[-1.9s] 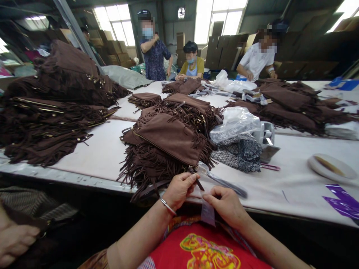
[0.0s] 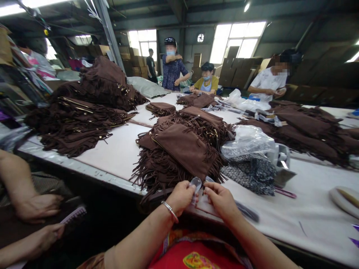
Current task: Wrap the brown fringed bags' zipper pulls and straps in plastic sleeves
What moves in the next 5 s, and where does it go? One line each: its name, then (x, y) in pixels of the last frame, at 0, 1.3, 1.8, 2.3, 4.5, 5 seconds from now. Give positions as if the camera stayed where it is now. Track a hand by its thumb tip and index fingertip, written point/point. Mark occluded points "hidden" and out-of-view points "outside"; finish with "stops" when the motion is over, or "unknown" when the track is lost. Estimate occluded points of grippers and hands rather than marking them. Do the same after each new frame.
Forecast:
short clear plastic sleeve: (196, 191) (193, 201) (193, 190) (188, 192) hidden hidden
left hand: (198, 185)/(197, 192) (200, 187)/(198, 195) (192, 189)/(194, 198) (189, 193)/(192, 197) unknown
right hand: (205, 188)/(203, 187) (202, 190)/(199, 193) (197, 188)/(197, 193) (193, 191)/(190, 192) unknown

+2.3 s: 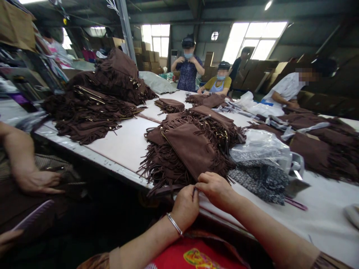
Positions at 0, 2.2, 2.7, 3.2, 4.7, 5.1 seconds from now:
brown fringed bag: (190, 148) hidden hidden (192, 150) (189, 157) (189, 158)
short clear plastic sleeve: (196, 190) hidden hidden (200, 192) (197, 199) (201, 204)

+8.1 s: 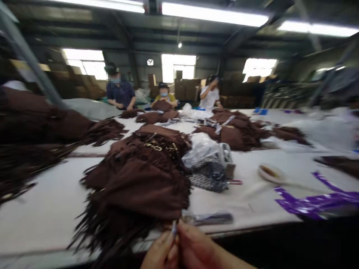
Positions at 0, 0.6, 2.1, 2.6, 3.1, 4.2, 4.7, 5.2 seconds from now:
brown fringed bag: (143, 191) (148, 196) hidden hidden hidden hidden hidden hidden
short clear plastic sleeve: (174, 228) (173, 266) hidden hidden hidden hidden hidden hidden
brown fringed bag: hidden (161, 137) (164, 124) (168, 130) (138, 157) (130, 163) (137, 162) (142, 165)
left hand: (174, 235)/(175, 245) (170, 234)/(170, 241) (171, 134)/(172, 134) (167, 129)/(166, 130) (112, 156)/(111, 161) (152, 211)/(159, 213) (158, 209)/(161, 208) (160, 196)/(162, 197)
right hand: (171, 232)/(164, 241) (177, 245)/(169, 247) unknown

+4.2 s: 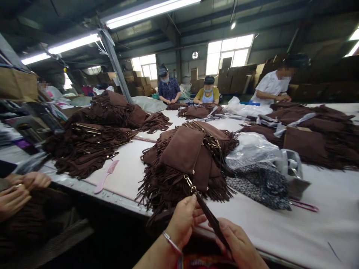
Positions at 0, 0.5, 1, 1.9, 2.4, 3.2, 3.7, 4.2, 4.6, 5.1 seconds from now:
brown fringed bag: (183, 149) (187, 150) (190, 153) (190, 151) (189, 151) (189, 151) (188, 152) (187, 152) (190, 153) (190, 154)
left hand: (197, 195)/(201, 200) (201, 195)/(203, 196) (203, 186)/(204, 187) (207, 194)/(206, 197) unknown
right hand: (218, 221)/(215, 238) (216, 228)/(217, 242) (219, 243)/(220, 247) (280, 193)/(284, 211) outside (306, 179)/(306, 188) unknown

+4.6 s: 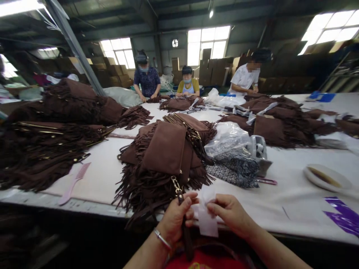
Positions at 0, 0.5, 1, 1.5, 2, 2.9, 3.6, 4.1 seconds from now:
long clear plastic sleeve: (207, 213) (205, 216) (204, 221) (206, 223) (211, 240) (206, 220) (184, 219) (181, 220)
left hand: (192, 201)/(194, 198) (195, 209)/(194, 214) (188, 199)/(188, 198) (193, 209)/(194, 207) (174, 180)/(181, 185) (179, 181)/(183, 185) (172, 184)/(175, 188) (181, 197)/(180, 201)
right hand: (208, 205)/(211, 214) (201, 197)/(202, 205) (205, 223)/(209, 231) (205, 225)/(203, 227) (201, 224)/(203, 230) (184, 182)/(183, 187) (178, 191)/(180, 196) (182, 189)/(185, 200)

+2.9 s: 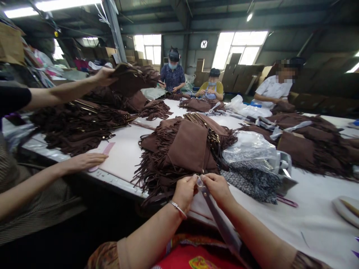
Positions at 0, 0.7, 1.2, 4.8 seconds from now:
long clear plastic sleeve: (220, 217) (198, 209) (196, 210) (194, 190)
left hand: (198, 174)/(201, 179) (191, 176)/(193, 180) (198, 189)/(195, 194) (190, 199)/(191, 208)
right hand: (202, 177)/(200, 181) (196, 184)/(196, 189) (200, 183)/(200, 194) unknown

